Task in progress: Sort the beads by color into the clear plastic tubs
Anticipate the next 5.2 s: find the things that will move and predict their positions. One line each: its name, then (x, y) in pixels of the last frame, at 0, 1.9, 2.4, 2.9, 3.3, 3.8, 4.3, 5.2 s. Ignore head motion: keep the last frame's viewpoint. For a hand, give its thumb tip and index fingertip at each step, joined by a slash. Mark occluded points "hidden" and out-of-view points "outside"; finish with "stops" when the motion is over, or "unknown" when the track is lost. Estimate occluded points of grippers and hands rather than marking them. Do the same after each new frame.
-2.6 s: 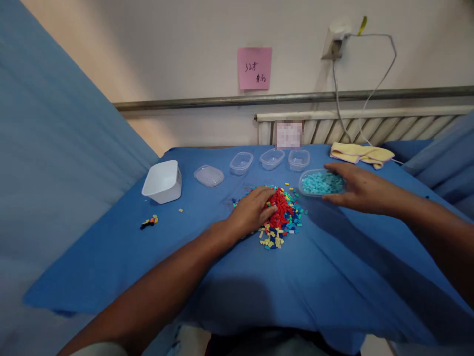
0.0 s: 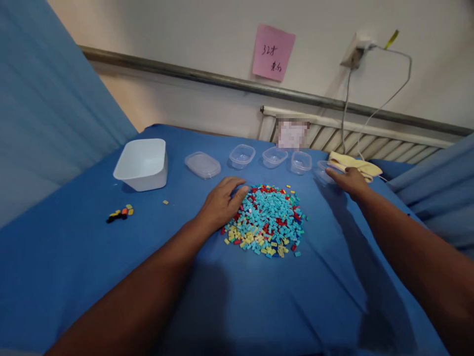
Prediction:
pile of multicolored beads: (265, 220) (253, 225) (257, 219) (265, 213) (264, 223) (265, 220) (265, 217) (263, 221)
left hand: (248, 190)/(248, 185) (263, 202)/(243, 191) (262, 231)/(265, 195) (274, 213)/(268, 172) (272, 212)/(269, 180) (273, 269)/(261, 211) (269, 230)/(265, 198) (266, 201)/(263, 182)
right hand: (325, 171)/(339, 174) (290, 201)/(283, 189) (280, 232)/(263, 194) (281, 210)/(270, 176) (286, 215)/(267, 189) (304, 251)/(279, 207) (283, 231)/(265, 205) (281, 203)/(270, 176)

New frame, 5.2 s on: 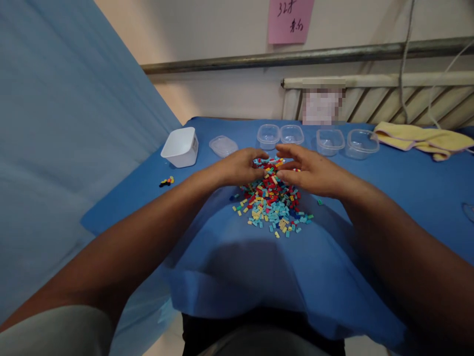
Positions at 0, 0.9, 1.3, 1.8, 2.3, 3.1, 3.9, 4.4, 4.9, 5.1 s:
pile of multicolored beads: (273, 196) (273, 199) (275, 194) (277, 194) (275, 200) (278, 196) (270, 200) (274, 198) (273, 205) (275, 206)
left hand: (266, 174)/(268, 157) (261, 223)/(273, 170) (271, 202)/(279, 169) (272, 180)/(276, 146) (248, 209)/(262, 180) (269, 213)/(276, 182) (264, 175)/(272, 152) (261, 162)/(263, 164) (268, 222)/(276, 177) (269, 238)/(273, 180)
right hand: (276, 175)/(271, 149) (282, 220)/(270, 171) (278, 199)/(269, 164) (276, 177)/(274, 148) (302, 210)/(290, 178) (281, 209)/(279, 180) (275, 178)/(268, 145) (271, 156)/(274, 164) (274, 204)/(268, 173) (284, 239)/(270, 182)

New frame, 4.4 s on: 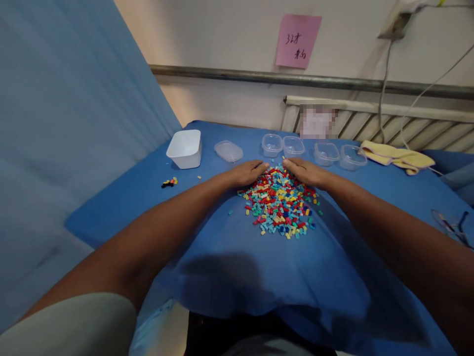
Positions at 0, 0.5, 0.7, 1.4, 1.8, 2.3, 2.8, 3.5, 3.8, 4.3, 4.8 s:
left hand: (271, 165)/(269, 169) (282, 221)/(285, 180) (281, 238)/(282, 183) (286, 188)/(286, 174) (289, 175)/(290, 161) (269, 193)/(267, 175) (279, 172)/(277, 170) unknown
right hand: (280, 161)/(280, 169) (286, 204)/(277, 176) (294, 238)/(280, 184) (285, 187)/(278, 168) (285, 177)/(277, 159) (312, 197)/(308, 184) (275, 185)/(271, 171) (287, 169)/(284, 167) (283, 158)/(280, 167) (270, 158)/(265, 162) (286, 180)/(278, 169)

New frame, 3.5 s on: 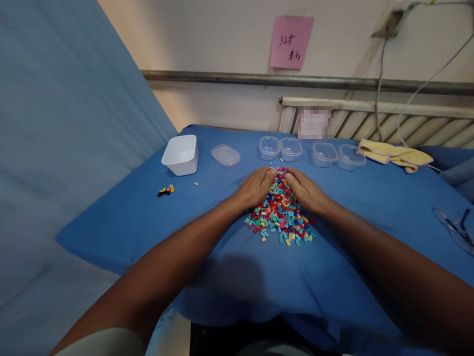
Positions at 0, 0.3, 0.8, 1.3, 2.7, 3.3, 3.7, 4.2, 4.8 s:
pile of multicolored beads: (280, 209) (278, 204) (277, 205) (278, 208) (276, 196) (276, 194) stops
right hand: (287, 173)/(283, 170) (282, 161)/(279, 169) (269, 161)/(263, 165) (286, 183)/(278, 172) (276, 197)/(268, 175) (286, 199)/(281, 176) (307, 179)/(294, 170) unknown

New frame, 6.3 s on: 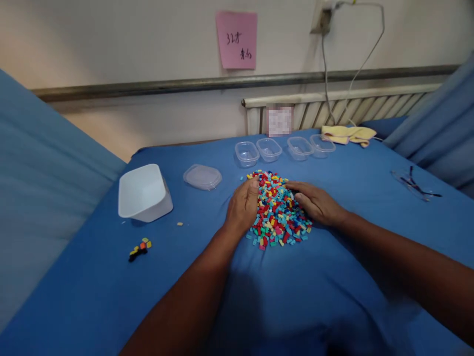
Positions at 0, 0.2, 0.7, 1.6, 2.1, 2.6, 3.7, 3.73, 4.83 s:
left hand: (256, 183)/(261, 177) (281, 198)/(279, 183) (237, 180)/(248, 176) (238, 178)/(246, 180) (256, 185)/(261, 187) (261, 225)/(263, 196) (225, 182)/(230, 189) (221, 181)/(226, 191) (214, 181)/(219, 200)
right hand: (293, 198)/(282, 187) (284, 198)/(273, 184) (261, 250)/(255, 202) (254, 186)/(252, 174) (282, 224)/(260, 199) (294, 221)/(270, 181) (297, 181)/(288, 175) (296, 182)/(286, 175) (239, 184)/(243, 189)

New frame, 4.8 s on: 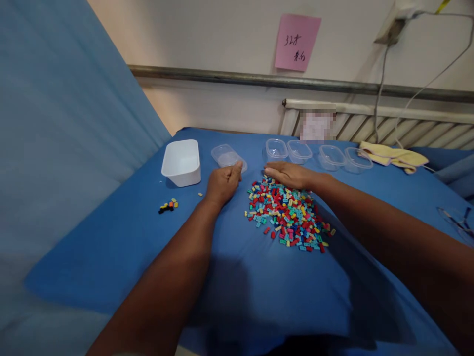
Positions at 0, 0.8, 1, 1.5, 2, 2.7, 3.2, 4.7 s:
clear rectangular plastic tub: (358, 160) (358, 159) (357, 158) (367, 184) (345, 180) stops
pile of multicolored beads: (287, 212) (287, 207) (287, 207) (293, 206) (287, 202) (288, 203) (288, 199) (292, 202)
left hand: (242, 163)/(241, 182) (245, 165)/(243, 182) (244, 165)/(242, 182) (301, 205)/(290, 180) (317, 231)/(318, 203) (314, 223)/(309, 195) (309, 218)/(307, 215) (274, 165)/(276, 163)
right hand: (263, 172)/(264, 179) (353, 160)/(356, 152) (353, 167)/(353, 161) (374, 195)/(368, 190) (330, 199)/(324, 195) (331, 210)/(323, 212) (332, 213)/(325, 210) (330, 209)/(324, 213)

